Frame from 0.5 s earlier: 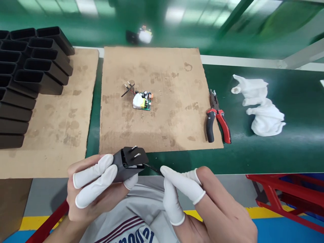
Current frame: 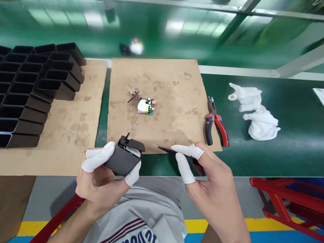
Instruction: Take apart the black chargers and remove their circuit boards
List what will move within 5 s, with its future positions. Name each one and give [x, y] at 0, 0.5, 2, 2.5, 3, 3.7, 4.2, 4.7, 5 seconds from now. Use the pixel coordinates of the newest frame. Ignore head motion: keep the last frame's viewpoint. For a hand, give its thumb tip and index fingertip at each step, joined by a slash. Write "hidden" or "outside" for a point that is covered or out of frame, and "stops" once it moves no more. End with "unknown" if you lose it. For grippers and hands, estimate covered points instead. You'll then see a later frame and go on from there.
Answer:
black charger with plug prongs: [125, 157] [130, 162] [64, 174] hidden hidden hidden hidden outside outside
black tweezers: [176, 154] [172, 167] [184, 141] stops
left hand: [133, 156]/[114, 150] [136, 167]/[119, 159] [138, 163]/[117, 162] [127, 146]/[112, 125] [117, 144]/[111, 131] [113, 146]/[111, 137] [118, 150]/[115, 140] [121, 151]/[118, 137] [105, 145]/[103, 132]
right hand: [180, 159]/[170, 152] [173, 166]/[167, 161] [141, 159]/[147, 152] [130, 143]/[122, 132] [129, 142]/[128, 131] [154, 138]/[148, 131] [161, 115]/[156, 114] [164, 17]/[169, 15] [156, 50]/[166, 48]

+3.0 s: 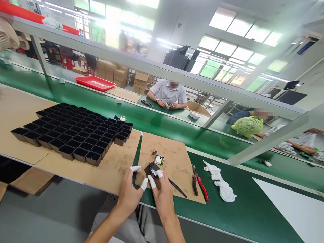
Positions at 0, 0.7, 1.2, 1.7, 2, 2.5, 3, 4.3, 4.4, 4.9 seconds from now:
black charger with plug prongs: [152, 171] [165, 167] [167, 142] [168, 123] [163, 117] stops
circuit board with black plug cap: [159, 161] [159, 161] [159, 161] [159, 161] [159, 161] [165, 154] [173, 151] [172, 154] [171, 154] [168, 154]
black charger housing: [119, 140] [119, 140] [119, 140] [119, 140] [119, 140] [126, 141] [147, 157] [164, 156] [164, 156] [165, 154]
left hand: [143, 177]/[141, 168] [143, 177]/[141, 171] [142, 182]/[140, 175] [145, 182]/[143, 173] [139, 175]/[139, 166] [127, 147]/[129, 146] [147, 164]/[144, 153] [163, 170]/[168, 142] [164, 169]/[168, 142] [168, 165]/[165, 143]
right hand: [152, 176]/[150, 171] [168, 173]/[163, 172] [171, 164]/[167, 164] [169, 126]/[170, 125] [166, 137]/[169, 137] [160, 155]/[163, 155] [173, 153]/[171, 146] [171, 170]/[172, 146] [170, 170]/[172, 147] [165, 165]/[171, 146]

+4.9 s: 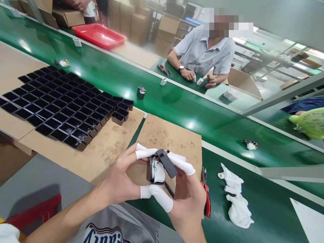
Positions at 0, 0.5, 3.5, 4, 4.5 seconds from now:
black tweezers: [169, 190] hidden hidden hidden [163, 168]
circuit board with black plug cap: [158, 171] [158, 156] hidden hidden hidden
black charger housing: [153, 170] [150, 164] hidden hidden [142, 158]
left hand: [157, 183]/[159, 151] [152, 177]/[151, 150] unknown
right hand: [148, 187]/[167, 160] [161, 165]/[164, 159] unknown

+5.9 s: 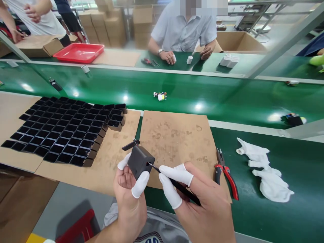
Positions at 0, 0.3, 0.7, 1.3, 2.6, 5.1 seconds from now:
black tweezers: [175, 184] [174, 185] [167, 182] [170, 182] [179, 185] [190, 169]
black charger housing: [140, 163] [138, 166] [138, 169] [138, 172] [134, 159] [137, 152]
left hand: [145, 168]/[129, 157] [148, 172]/[123, 161] [147, 172]/[123, 169] [145, 176]/[124, 171] [134, 161]/[130, 153] [138, 157]/[132, 148]
right hand: [166, 174]/[157, 172] [162, 175]/[153, 174] [156, 173]/[143, 166] [155, 176]/[143, 166] [165, 173]/[162, 170] [185, 162]/[180, 154]

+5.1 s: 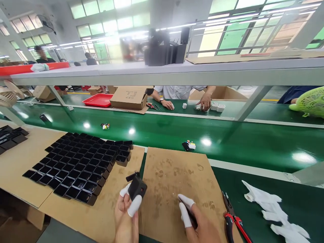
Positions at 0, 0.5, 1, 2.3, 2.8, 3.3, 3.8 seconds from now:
black tweezers: [190, 215] [188, 207] stops
circuit board with black plug cap: hidden hidden hidden [162, 220] [153, 215] [153, 216] [157, 219]
black charger housing: [137, 189] [136, 187] [136, 189] [156, 218] [147, 213] [147, 215] [150, 222]
red and black pliers: [232, 218] [232, 218] [232, 218] [235, 232] outside outside outside
left hand: [138, 194]/[132, 185] [128, 189]/[131, 179] [132, 191]/[131, 182] [165, 230]/[162, 209] [146, 204]/[155, 200] [138, 208]/[153, 202] [139, 220]/[153, 213]
right hand: [185, 205]/[181, 196] [185, 203]/[181, 195] [184, 202]/[181, 196] [228, 235]/[233, 241] outside outside outside

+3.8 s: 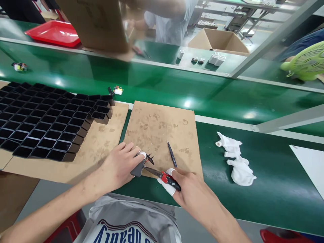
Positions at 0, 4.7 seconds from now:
circuit board with black plug cap: [143, 164] [140, 151]
black charger housing: [137, 167] [133, 182]
red and black pliers: [165, 178] [180, 148]
left hand: [127, 166]/[140, 161] [140, 189]/[143, 161]

